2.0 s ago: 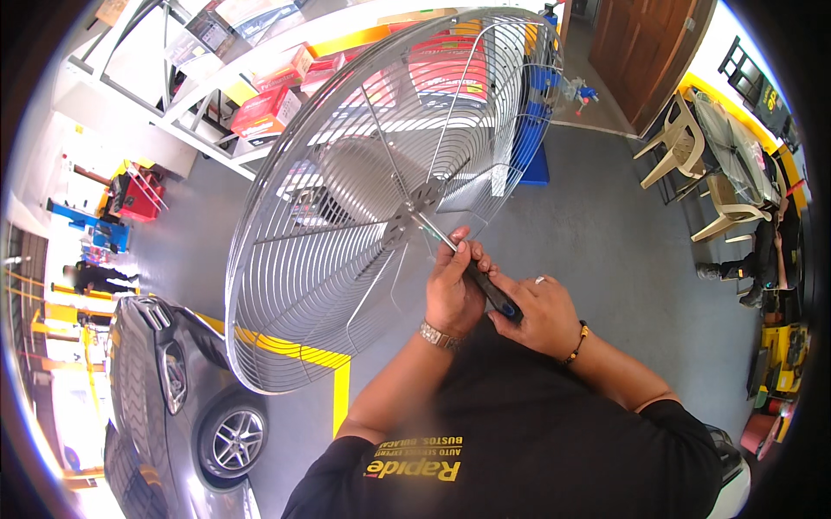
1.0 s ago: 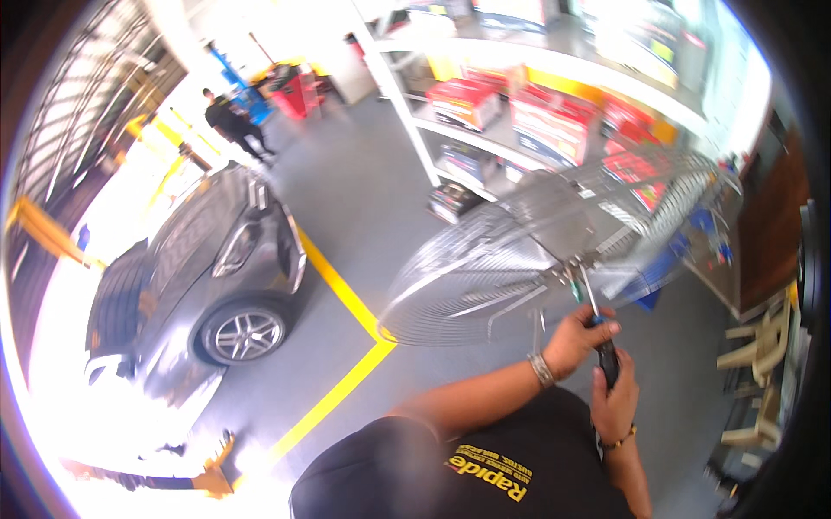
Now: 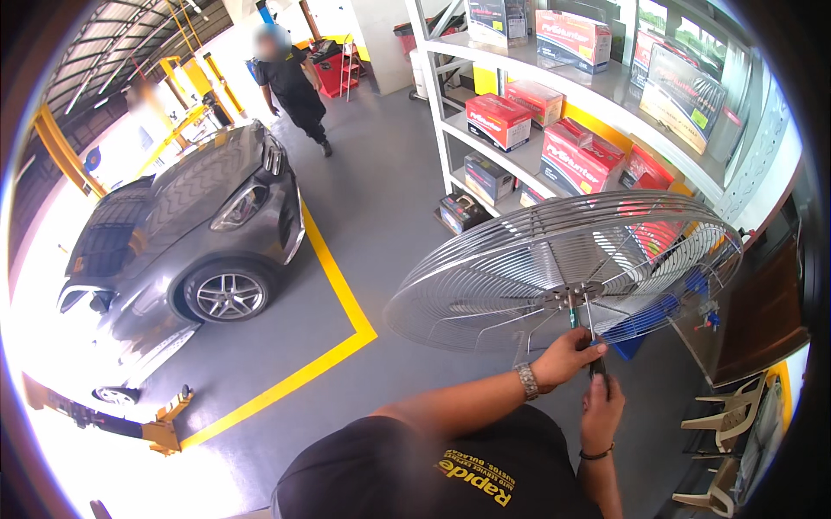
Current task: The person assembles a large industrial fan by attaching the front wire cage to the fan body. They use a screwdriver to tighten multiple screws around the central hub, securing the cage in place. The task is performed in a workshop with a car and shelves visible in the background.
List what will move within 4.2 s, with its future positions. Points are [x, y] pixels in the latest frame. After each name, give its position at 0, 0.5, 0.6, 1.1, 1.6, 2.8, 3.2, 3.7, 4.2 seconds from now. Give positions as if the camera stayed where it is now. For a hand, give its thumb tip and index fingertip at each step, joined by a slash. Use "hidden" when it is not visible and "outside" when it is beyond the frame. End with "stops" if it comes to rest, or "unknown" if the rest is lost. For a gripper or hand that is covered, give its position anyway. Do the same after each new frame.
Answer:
black and blue screwdriver: [596, 350] [593, 352] [588, 357] [583, 350] [587, 353] [594, 360] [578, 345] [549, 322] [568, 341]
left hand: [601, 347]/[602, 342] [593, 347]/[597, 344] [594, 348]/[591, 346] [592, 346]/[612, 336] [606, 342]/[616, 342] [608, 339]/[596, 357] [585, 342]/[583, 362] [559, 313]/[549, 336] [561, 305]/[553, 334]
right hand: [600, 378]/[591, 378] [593, 376]/[599, 368] [596, 379]/[586, 375] [575, 374]/[593, 359] [577, 378]/[586, 370] [580, 373]/[586, 374] [570, 369]/[573, 367] [553, 345]/[556, 358] [582, 356]/[573, 363]

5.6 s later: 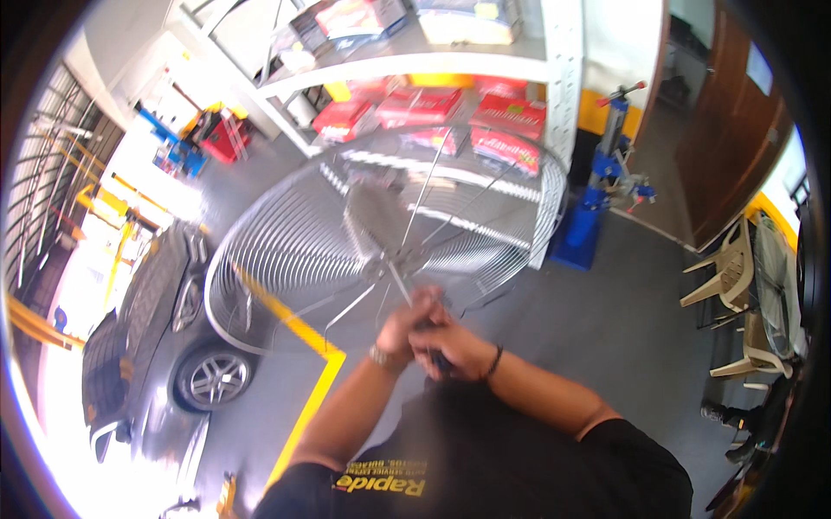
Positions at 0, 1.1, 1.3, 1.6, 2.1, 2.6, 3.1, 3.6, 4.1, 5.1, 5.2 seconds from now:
black and blue screwdriver: [421, 323] [397, 363] [422, 373] [426, 370] [429, 348] [412, 378] [424, 373] [438, 345] [453, 320] [457, 307] [456, 307]
small metal screw: hidden hidden hidden hidden hidden [434, 332] [439, 321] [436, 284] [432, 261] [429, 252] [430, 253]
left hand: [426, 302]/[435, 293] [414, 356]/[413, 360] [440, 363]/[438, 363] [440, 359]/[437, 360] [441, 349]/[432, 338] [423, 385]/[414, 367] [435, 377]/[422, 360] [449, 345]/[438, 336] [454, 312]/[459, 304] [460, 314]/[462, 296] [461, 314]/[460, 296]
right hand: [413, 338]/[415, 336] [471, 45]/[469, 47] [461, 45]/[463, 50] [458, 35]/[461, 39] [545, 253]/[548, 246] [436, 341]/[425, 336] [443, 323]/[432, 322] [435, 286]/[430, 291] [429, 259]/[425, 268] [432, 250]/[422, 262] [433, 249]/[422, 260]

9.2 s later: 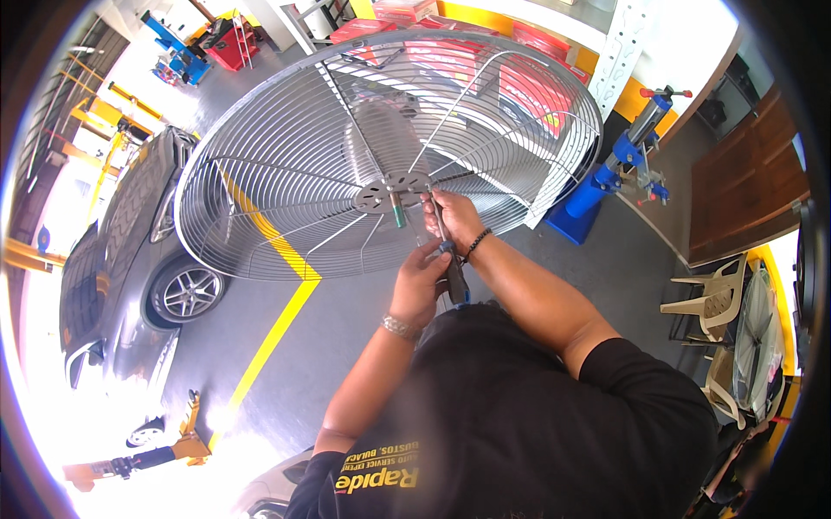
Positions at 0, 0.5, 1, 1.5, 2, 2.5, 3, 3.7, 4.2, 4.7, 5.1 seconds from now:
black and blue screwdriver: [448, 250] [446, 251] [446, 250] [448, 255] [457, 253] [456, 246] [462, 245] [464, 244] [461, 246] [460, 257] [466, 333]
small metal screw: [430, 188] [430, 187] [430, 189] [429, 187] [433, 189] [436, 188] [435, 188] [433, 187] [433, 188] [437, 191] [419, 206]
left hand: [446, 256]/[443, 244] [443, 252]/[441, 244] [448, 252]/[444, 242] [448, 236]/[447, 231] [427, 194]/[440, 195] [436, 189]/[446, 190] [436, 186]/[444, 189] [432, 190]/[442, 188] [431, 185]/[438, 188] [436, 191]/[444, 194] [427, 299]/[430, 302]
right hand: [434, 189]/[425, 199] [432, 188]/[424, 199] [439, 193]/[425, 205] [456, 307]/[464, 267] [463, 302]/[477, 275] [461, 294]/[475, 267] [478, 280]/[480, 268] [483, 279]/[483, 274] [468, 285]/[478, 277] [460, 300]/[476, 283] [482, 357]/[487, 343]

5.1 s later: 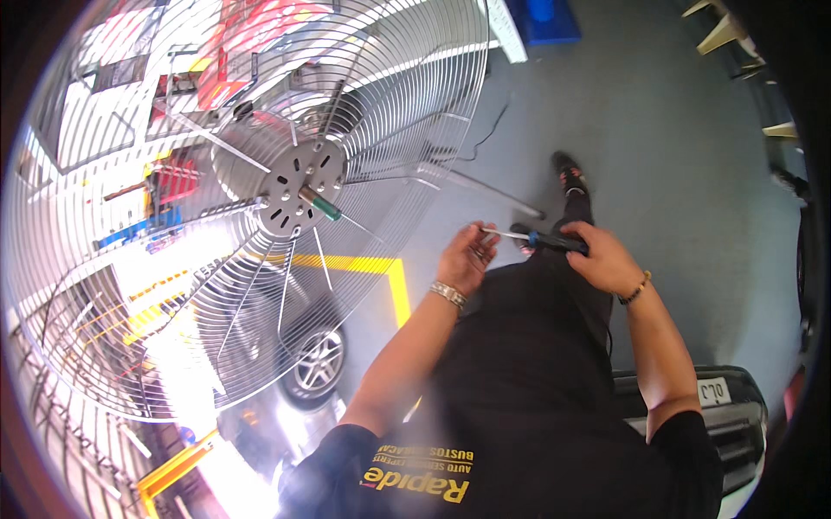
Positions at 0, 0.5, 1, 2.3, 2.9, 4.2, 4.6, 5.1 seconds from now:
black and blue screwdriver: [536, 239] [524, 250] [415, 222] [408, 200] [440, 244] [365, 239] [341, 240] [345, 229]
left hand: [470, 229]/[478, 228] [459, 241]/[466, 238] [360, 208]/[370, 205] [388, 189]/[405, 186] [411, 224]/[420, 228] [338, 233]/[335, 233] [324, 233]/[320, 234] [321, 225]/[325, 223]
right hand: [573, 253]/[568, 230] [556, 267]/[545, 248] [449, 251]/[442, 228] [428, 201]/[423, 228] [447, 269]/[464, 253] [378, 254]/[391, 263] [355, 270]/[364, 278] [374, 275]/[394, 253]

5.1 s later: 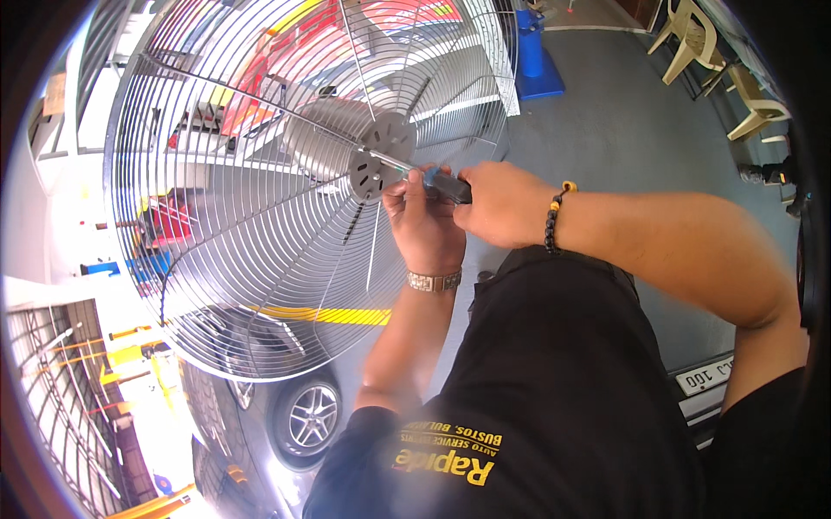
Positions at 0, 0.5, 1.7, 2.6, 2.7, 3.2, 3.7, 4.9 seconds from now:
black and blue screwdriver: [432, 180] [430, 168] [467, 221] [441, 224] [440, 225] stops
small metal screw: hidden hidden [383, 210] [373, 201] [372, 200] [372, 196] [377, 198] [387, 196]
left hand: [408, 178]/[409, 180] [394, 153]/[398, 160] [371, 216]/[381, 204] [365, 207]/[377, 197] [366, 206]/[378, 196] [368, 201]/[377, 193] [367, 200]/[377, 196] [388, 204]/[391, 195]
right hand: [463, 214]/[472, 206] [478, 209]/[482, 199] [510, 244]/[507, 216] [480, 256]/[479, 227] [478, 256]/[477, 227] [481, 262]/[483, 230] [468, 260]/[473, 250] [479, 269]/[486, 245]

